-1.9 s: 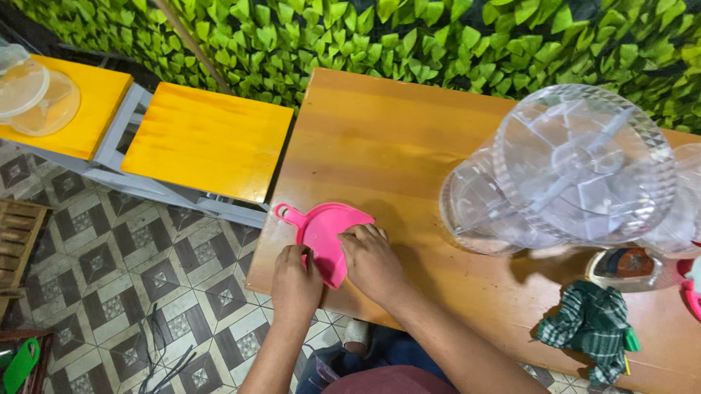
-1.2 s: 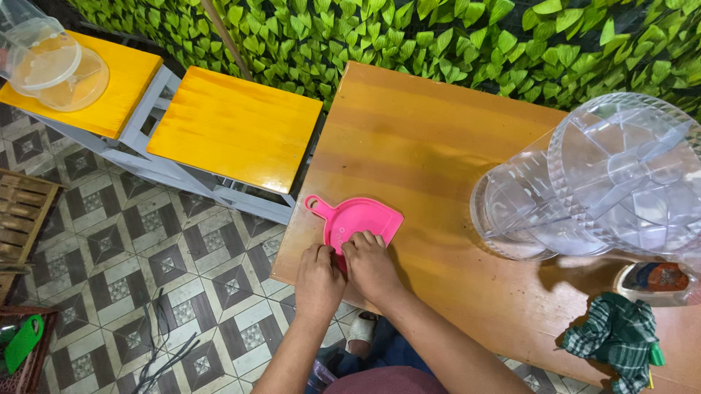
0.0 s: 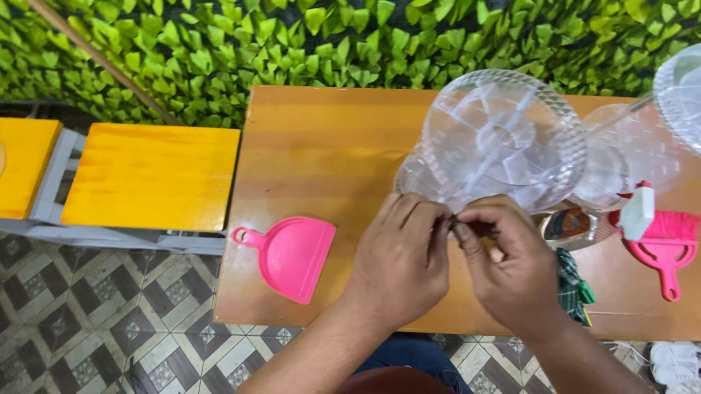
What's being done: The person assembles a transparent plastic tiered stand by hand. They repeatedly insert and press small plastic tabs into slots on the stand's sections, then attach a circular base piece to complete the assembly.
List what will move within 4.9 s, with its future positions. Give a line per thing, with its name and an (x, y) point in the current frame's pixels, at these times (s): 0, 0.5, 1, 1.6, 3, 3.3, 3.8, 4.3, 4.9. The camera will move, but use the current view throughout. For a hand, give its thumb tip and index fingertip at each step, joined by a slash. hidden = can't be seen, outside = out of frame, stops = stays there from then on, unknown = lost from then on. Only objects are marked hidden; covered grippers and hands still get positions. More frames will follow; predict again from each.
transparent plastic tiered stand: (493, 151) (493, 151) (493, 151) (475, 161) (458, 164) (458, 166) (459, 167) (459, 160) (473, 146)
small clear plastic tab: (452, 220) (537, 166) (566, 157) (559, 109) (532, 94) (530, 95) (532, 95) (535, 90) hidden
left hand: (442, 228)/(443, 217) (533, 172)/(534, 161) (556, 153)/(562, 141) (529, 110)/(536, 75) (518, 109)/(515, 76) (520, 107)/(516, 74) (518, 106)/(514, 75) (528, 99)/(523, 61) (451, 140)/(448, 95)
right hand: (461, 230)/(462, 220) (543, 178)/(534, 173) (575, 159)/(568, 155) (566, 112)/(564, 107) (533, 96)/(544, 91) (532, 100)/(544, 93) (550, 104)/(546, 86) (551, 98)/(547, 84) (522, 116)/(531, 81)

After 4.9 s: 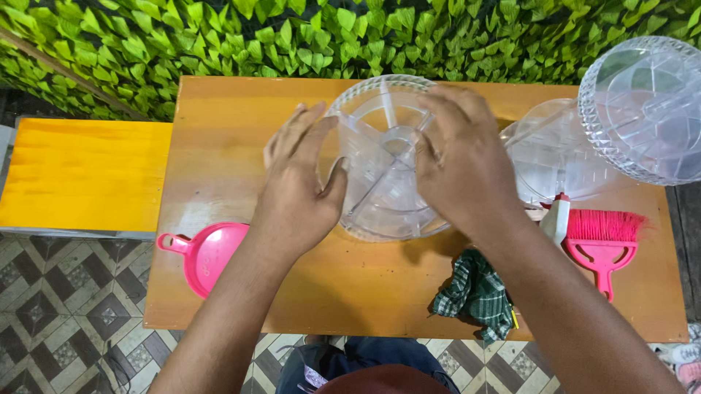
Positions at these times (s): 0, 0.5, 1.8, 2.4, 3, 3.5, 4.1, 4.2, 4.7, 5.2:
transparent plastic tiered stand: (394, 159) (408, 164) (408, 164) (408, 164) (408, 164) (400, 165) (371, 165) (370, 168) (369, 171) (376, 172)
small clear plastic tab: hidden hidden hidden (221, 256) (459, 199) (468, 192) (444, 127) (438, 122) (433, 113) (437, 138)
left hand: (338, 169)/(329, 120) (223, 252)/(201, 221) (217, 303)/(196, 279) (207, 260)/(199, 244) (352, 224)/(350, 196) (346, 123)/(337, 91) (325, 173)/(295, 144) (326, 184)/(295, 158) (327, 196)/(296, 180) (379, 165)/(369, 102)
right hand: (418, 138)/(427, 99) (247, 236)/(239, 202) (206, 273)/(203, 265) (228, 261)/(230, 253) (465, 208)/(467, 199) (475, 199)/(477, 192) (454, 133)/(449, 125) (446, 123)/(442, 116) (438, 116)/(436, 106) (447, 150)/(448, 144)

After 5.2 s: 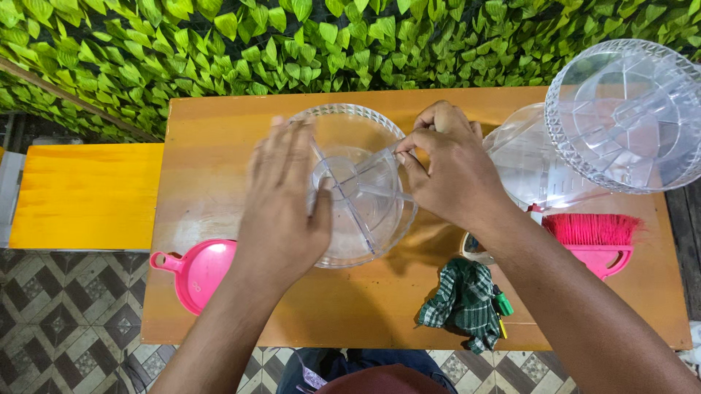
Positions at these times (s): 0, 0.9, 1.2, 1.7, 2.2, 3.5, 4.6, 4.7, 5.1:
small clear plastic tab: (394, 151) (396, 143) (398, 143) (412, 142) (410, 142) (412, 137) (388, 145) (387, 145) hidden
left hand: (324, 185)/(304, 124) (354, 188)/(360, 149) (356, 191)/(360, 149) (407, 196)/(392, 163) (410, 185)/(389, 179) (386, 173)/(383, 165) (284, 182)/(293, 147) (285, 184)/(294, 152) (293, 190)/(300, 164)
right hand: (405, 162)/(406, 156) (402, 154)/(410, 148) (403, 149)/(407, 143) (406, 153)/(421, 139) (409, 149)/(423, 140) (411, 144)/(418, 135) (394, 153)/(399, 149) (393, 152)/(402, 149) (389, 156)/(399, 151)

